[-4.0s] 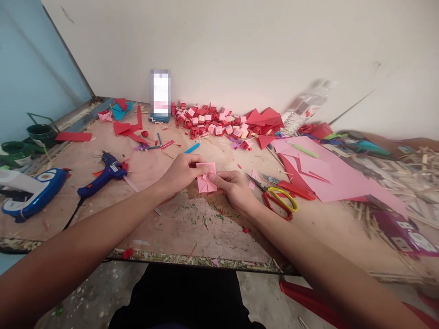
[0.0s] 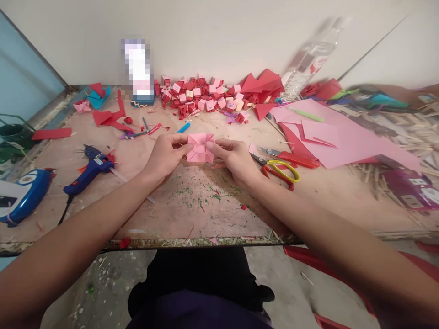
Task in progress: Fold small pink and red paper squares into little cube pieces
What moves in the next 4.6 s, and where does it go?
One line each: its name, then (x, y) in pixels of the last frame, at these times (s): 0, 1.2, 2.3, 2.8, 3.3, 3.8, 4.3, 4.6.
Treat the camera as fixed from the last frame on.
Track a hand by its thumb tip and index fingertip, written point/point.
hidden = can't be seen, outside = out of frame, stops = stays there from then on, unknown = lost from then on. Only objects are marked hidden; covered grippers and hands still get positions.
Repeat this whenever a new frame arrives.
left hand: (195, 146)/(197, 146) (192, 145)/(196, 141) (199, 143)/(196, 135) (203, 144)/(199, 133) (196, 147)/(198, 148) (196, 146)/(193, 145) (195, 146)/(195, 140) (197, 151)/(199, 140)
right hand: (201, 145)/(201, 149) (209, 148)/(204, 142) (199, 149)/(202, 147) (193, 156)/(193, 148) (204, 149)/(202, 147) (204, 148)/(203, 145) (213, 151)/(203, 144) (200, 149)/(202, 151)

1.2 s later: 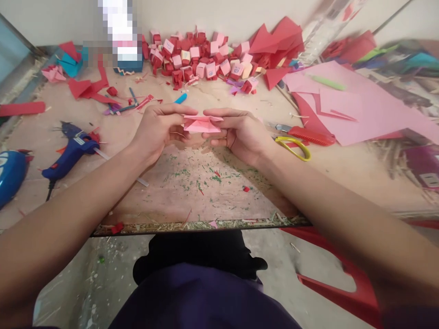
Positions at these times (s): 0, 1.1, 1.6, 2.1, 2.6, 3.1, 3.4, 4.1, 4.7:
left hand: (189, 118)/(194, 112) (198, 115)/(193, 104) (202, 116)/(197, 101) (194, 121)/(196, 121) (194, 119)/(190, 118) (193, 119)/(193, 111) (196, 125)/(198, 111) (204, 114)/(194, 122) (205, 109)/(195, 114)
right hand: (209, 121)/(204, 115) (198, 123)/(202, 120) (191, 131)/(191, 121) (204, 123)/(202, 121) (204, 121)/(202, 118) (215, 125)/(203, 116) (199, 122)/(201, 125) (193, 122)/(201, 135) (193, 136)/(187, 124)

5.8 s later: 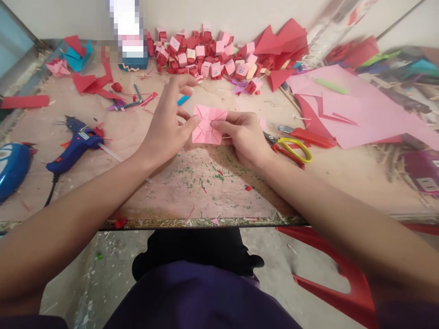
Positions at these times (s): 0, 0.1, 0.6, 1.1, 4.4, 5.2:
pink folded paper square: (209, 125) (209, 124) (210, 123) (209, 122) (200, 114) (202, 114)
left hand: (201, 119)/(205, 99) (202, 120)/(203, 108) (201, 122)/(198, 122) (199, 122)/(199, 121) (208, 113)/(204, 114) unknown
right hand: (206, 123)/(208, 128) (209, 122)/(211, 127) (206, 120)/(211, 127) (204, 119)/(212, 130) (206, 116)/(210, 120) (214, 111)/(219, 113)

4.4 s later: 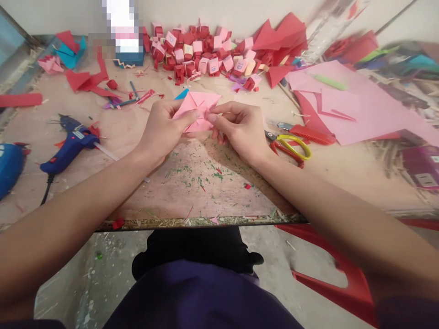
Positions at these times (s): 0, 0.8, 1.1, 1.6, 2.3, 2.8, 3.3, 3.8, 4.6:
pink folded paper square: (198, 111) (199, 111) (201, 113) (205, 123) (205, 123) (205, 127) (205, 129) (203, 128) (199, 124)
right hand: (204, 113)/(208, 118) (212, 107)/(217, 110) (212, 112)/(214, 113) (207, 112)/(213, 115) (214, 117)/(209, 107) (203, 121)/(207, 125) (204, 119)/(211, 125) (207, 116)/(212, 124) (209, 111)/(216, 120)

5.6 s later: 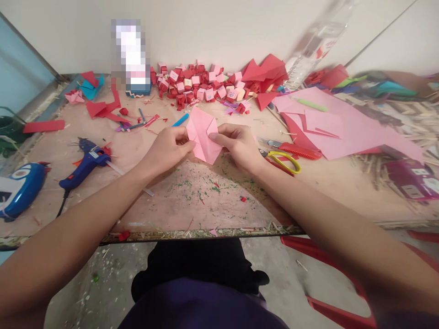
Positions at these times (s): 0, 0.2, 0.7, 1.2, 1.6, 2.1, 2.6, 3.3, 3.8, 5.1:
pink folded paper square: (204, 135) (206, 137) (204, 154) (203, 149) (203, 147) (203, 147) (203, 147) (204, 148) (202, 142) (203, 137)
left hand: (201, 143)/(197, 149) (202, 143)/(196, 147) (203, 148)/(200, 149) (204, 145)/(199, 144) (204, 138)/(199, 144) (206, 142)/(201, 144) (201, 137)/(201, 138) (197, 142)/(195, 148) (197, 128)/(188, 136) (201, 139)/(193, 148)
right hand: (206, 135)/(211, 140) (210, 134)/(213, 135) (202, 149)/(202, 149) (204, 149)/(203, 145) (206, 148)/(204, 143) (205, 145)/(203, 141) (204, 140)/(200, 139) (203, 144)/(210, 150) (205, 137)/(213, 145) (203, 136)/(210, 131)

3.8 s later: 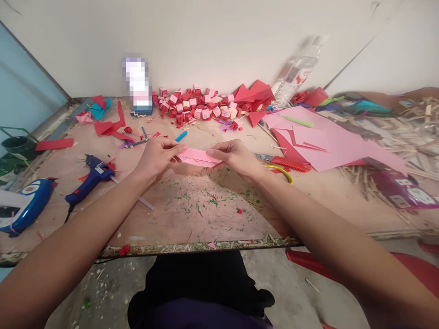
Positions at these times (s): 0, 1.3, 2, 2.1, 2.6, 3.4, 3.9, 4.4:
pink folded paper square: (199, 157) (199, 153) (198, 153) (197, 154) (201, 155) (203, 157) (202, 162) (204, 166)
left hand: (194, 145)/(186, 152) (198, 155)/(190, 163) (195, 152)/(190, 153) (196, 152)/(190, 154) (197, 155)/(193, 154) (196, 153)/(195, 153) (199, 154)/(194, 153) (204, 150)/(194, 151)
right hand: (201, 153)/(209, 160) (199, 153)/(206, 148) (201, 152)/(204, 148) (200, 154)/(202, 149) (203, 154)/(204, 154) (201, 153)/(208, 159) (199, 158)/(201, 162) (197, 157)/(200, 159)

